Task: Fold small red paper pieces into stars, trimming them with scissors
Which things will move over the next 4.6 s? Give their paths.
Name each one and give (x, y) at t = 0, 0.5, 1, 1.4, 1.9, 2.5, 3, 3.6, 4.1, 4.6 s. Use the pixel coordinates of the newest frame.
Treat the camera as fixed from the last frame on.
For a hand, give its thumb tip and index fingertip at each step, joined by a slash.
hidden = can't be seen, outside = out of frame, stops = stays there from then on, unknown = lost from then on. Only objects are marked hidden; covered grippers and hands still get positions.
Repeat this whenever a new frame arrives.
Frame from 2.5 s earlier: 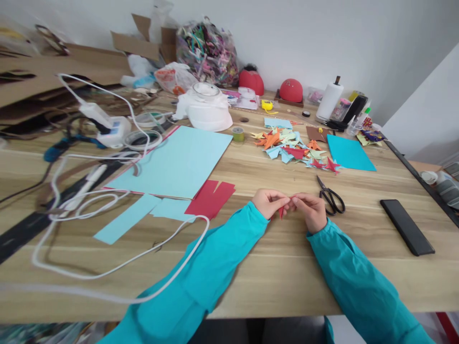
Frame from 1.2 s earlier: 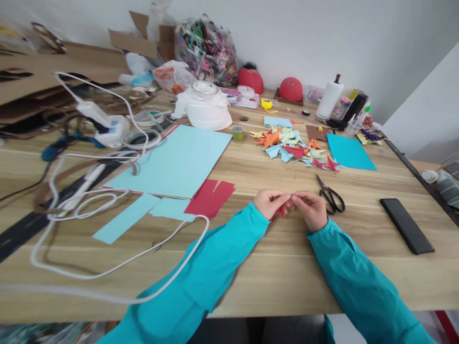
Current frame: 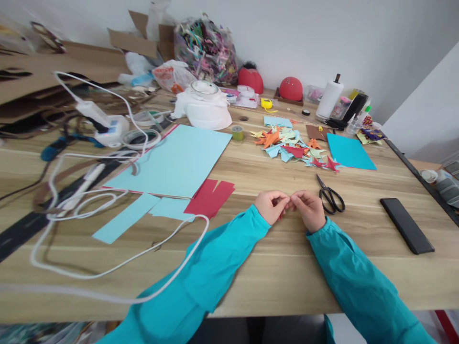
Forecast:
left hand: (292, 199)/(292, 205) (292, 199)/(292, 206) (291, 199)/(293, 199) (287, 199)/(290, 200) (286, 200)/(289, 198) (284, 202)/(288, 203) (284, 199)/(286, 195) (285, 203)/(286, 197) (286, 203)/(286, 204) (282, 200)/(285, 193)

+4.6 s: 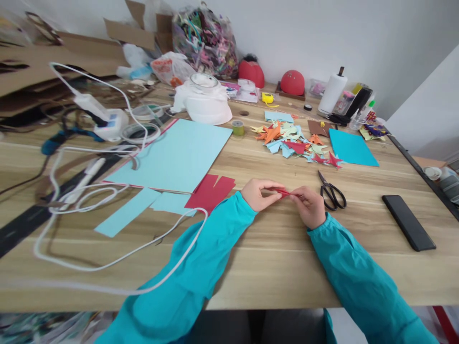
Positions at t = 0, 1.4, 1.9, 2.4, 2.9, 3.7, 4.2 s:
right hand: (292, 197)/(289, 196) (286, 201)/(286, 200) (286, 200)/(286, 200) (288, 199)/(286, 198) (288, 199)/(286, 199) (289, 199)/(289, 201) (292, 195)/(290, 205)

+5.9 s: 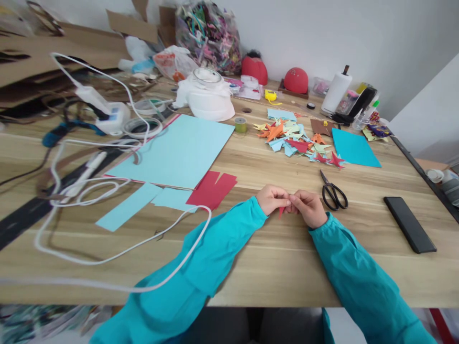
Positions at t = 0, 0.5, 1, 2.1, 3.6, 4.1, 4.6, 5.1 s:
small red paper star: (285, 205) (286, 204) (286, 198) (291, 191) (293, 192) (293, 194) stops
left hand: (295, 204)/(291, 208) (296, 201)/(292, 206) (293, 191)/(293, 194) (295, 196)/(291, 188) (295, 193)/(293, 191) (295, 195)/(292, 191) (294, 194)/(289, 195) (296, 194)/(291, 188)
right hand: (290, 197)/(292, 208) (293, 193)/(294, 207) (304, 184)/(296, 198) (292, 195)/(293, 196) (290, 198)/(290, 195) (291, 197)/(296, 203) (290, 202)/(295, 206) (293, 197)/(298, 203)

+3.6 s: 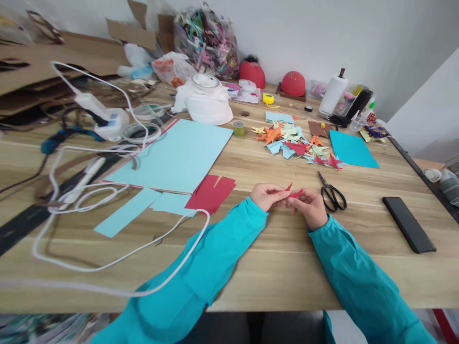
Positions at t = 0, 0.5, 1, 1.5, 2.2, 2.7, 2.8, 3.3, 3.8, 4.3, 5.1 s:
left hand: (293, 195)/(291, 194) (294, 198)/(290, 193) (293, 196)/(288, 197) (294, 197)/(290, 190) (292, 191)/(285, 186) (287, 188)/(282, 184) (287, 187)/(281, 182) (289, 190)/(283, 182) (285, 186)/(279, 182) (289, 190)/(285, 184) (289, 189)/(284, 183)
right hand: (288, 200)/(289, 197) (290, 200)/(295, 205) (289, 204)/(294, 208) (291, 199)/(296, 205) (299, 192)/(302, 191) (292, 199)/(292, 199) (291, 200)/(291, 200) (299, 190)/(301, 192) (290, 198)/(292, 199) (295, 193)/(294, 201) (291, 197)/(289, 196)

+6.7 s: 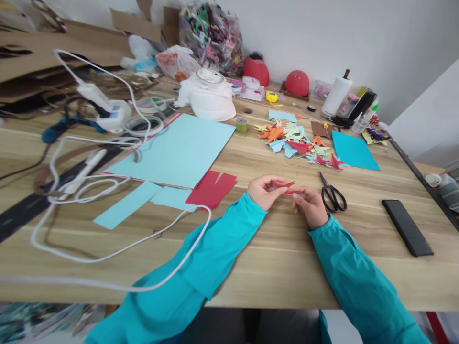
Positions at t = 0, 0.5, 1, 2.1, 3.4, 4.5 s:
left hand: (290, 189)/(286, 183) (291, 191)/(287, 185) (289, 182)/(280, 170) (289, 187)/(282, 185) (289, 191)/(285, 191) (291, 192)/(283, 192)

